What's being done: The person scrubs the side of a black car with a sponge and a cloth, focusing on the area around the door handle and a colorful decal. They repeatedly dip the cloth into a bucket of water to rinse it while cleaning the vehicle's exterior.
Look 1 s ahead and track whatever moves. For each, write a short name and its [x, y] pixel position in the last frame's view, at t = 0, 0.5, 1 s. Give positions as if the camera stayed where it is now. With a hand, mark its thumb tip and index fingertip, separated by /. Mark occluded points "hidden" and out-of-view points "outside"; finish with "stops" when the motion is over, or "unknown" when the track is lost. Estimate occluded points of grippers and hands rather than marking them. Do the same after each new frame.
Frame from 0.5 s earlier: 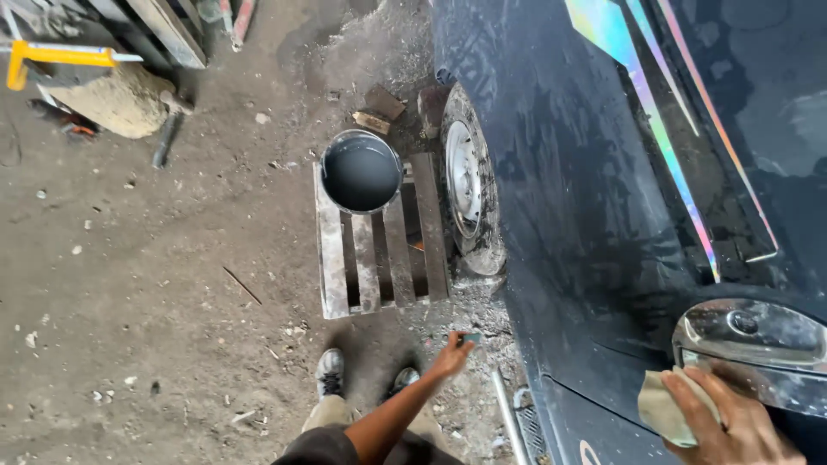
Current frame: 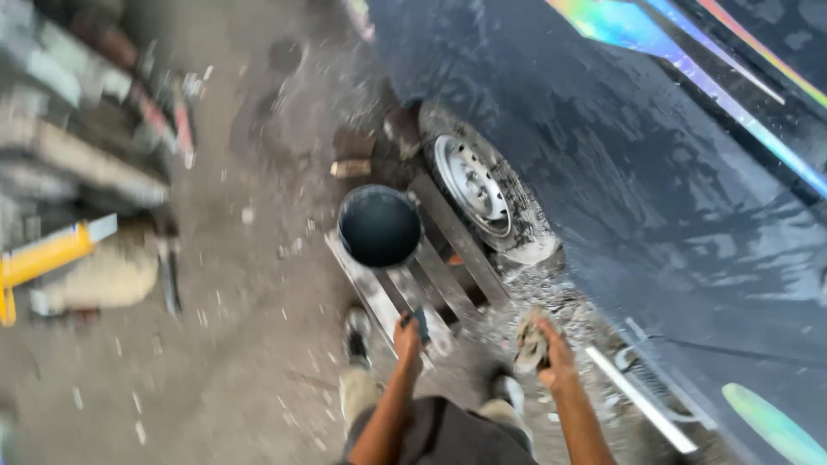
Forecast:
small dark blue-gray sponge: [417, 323] [402, 236] hidden
beige cloth: [531, 344] [403, 340] [382, 200]
left hand: [413, 313]/[407, 308] [375, 281]/[364, 275] [195, 339]/[191, 341]
right hand: [538, 326]/[530, 325] [416, 305]/[406, 310] [353, 358]/[357, 354]

